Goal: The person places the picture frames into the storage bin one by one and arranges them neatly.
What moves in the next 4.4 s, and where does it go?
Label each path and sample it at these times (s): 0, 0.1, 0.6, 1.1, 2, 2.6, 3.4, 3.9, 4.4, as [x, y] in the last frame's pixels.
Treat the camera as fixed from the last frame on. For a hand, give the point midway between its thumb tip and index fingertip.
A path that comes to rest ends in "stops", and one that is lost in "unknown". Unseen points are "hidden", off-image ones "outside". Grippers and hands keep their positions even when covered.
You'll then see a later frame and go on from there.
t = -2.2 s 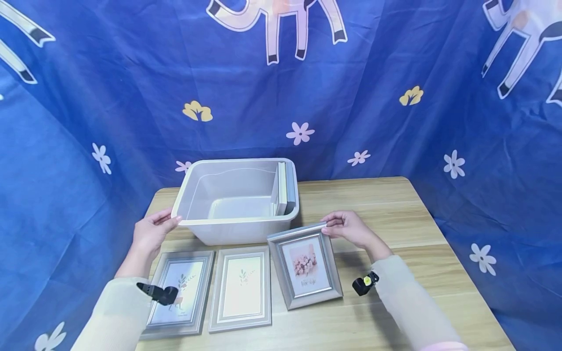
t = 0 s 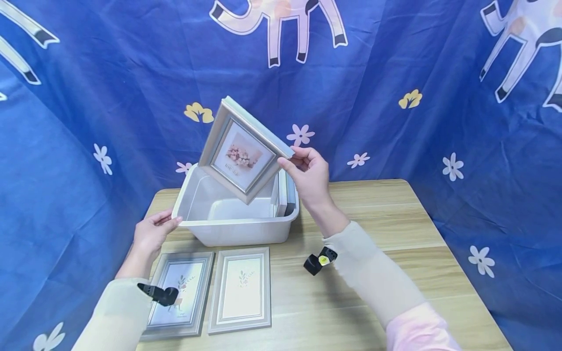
gray picture frame with pink flower print: [243, 154] [245, 153] [248, 165] [249, 181] [258, 187] [264, 188] [270, 187] stops
right hand: [270, 155] [268, 156] [257, 172] [248, 189] [247, 202] [250, 202] [252, 204] stops

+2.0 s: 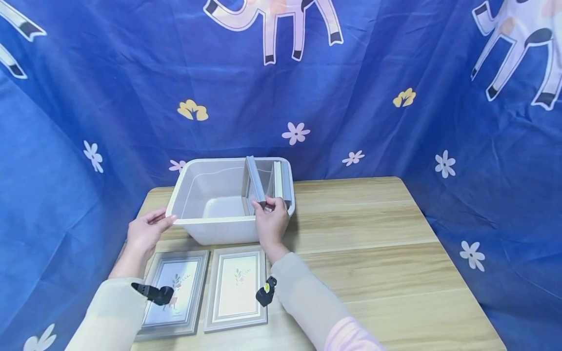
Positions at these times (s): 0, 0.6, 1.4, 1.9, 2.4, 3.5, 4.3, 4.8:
gray picture frame with pink flower print: [254, 185] [260, 186] [266, 185] stops
right hand: [243, 200] [246, 200] [247, 203] [248, 204] [250, 204] [259, 200] [281, 185] [284, 189]

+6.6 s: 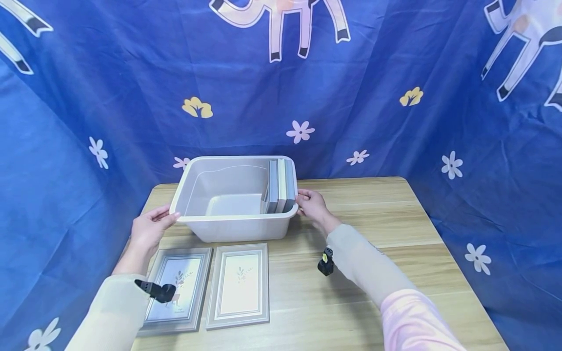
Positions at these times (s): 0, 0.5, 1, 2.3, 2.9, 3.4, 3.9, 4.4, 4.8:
left hand: [158, 209] [157, 210] [146, 210] [170, 244] [178, 250] [179, 252] [182, 253] [177, 251] [170, 247]

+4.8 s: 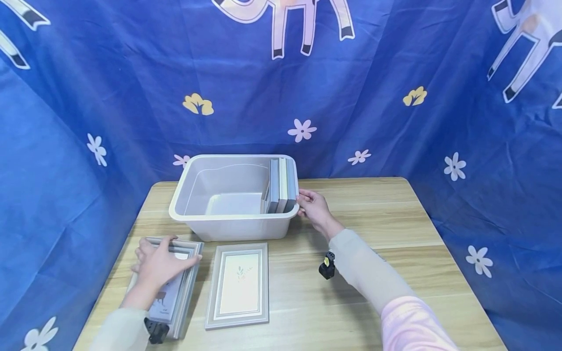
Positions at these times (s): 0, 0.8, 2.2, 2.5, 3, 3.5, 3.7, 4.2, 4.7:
blue-gray picture frame with potted plant print: [162, 287] [159, 262] [121, 199] [108, 177] [133, 157] [178, 154] [194, 155] [219, 163] [230, 170]
left hand: [169, 246] [152, 242] [109, 192] [98, 173] [121, 154] [173, 150] [189, 152] [216, 156] [227, 167]

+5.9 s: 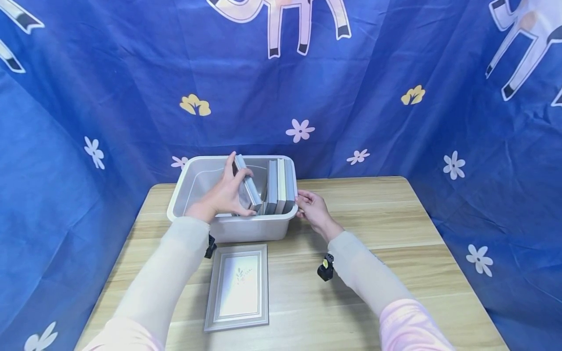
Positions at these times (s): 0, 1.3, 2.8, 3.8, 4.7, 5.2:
blue-gray picture frame with potted plant print: [247, 186] [256, 187] [260, 186] stops
left hand: [238, 193] [247, 194] [251, 191] [247, 187] [213, 200] [194, 229]

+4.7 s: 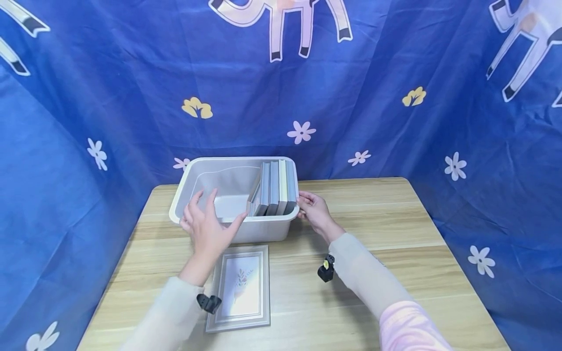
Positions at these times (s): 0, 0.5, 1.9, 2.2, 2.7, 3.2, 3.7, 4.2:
cream picture frame with leaf sprig print: [240, 287] [240, 287] [240, 287] [240, 287] [239, 290] [235, 292] [231, 287] [227, 276]
left hand: [215, 202] [196, 230] [230, 251] [232, 251] [233, 253] [238, 254] [235, 250] [229, 242]

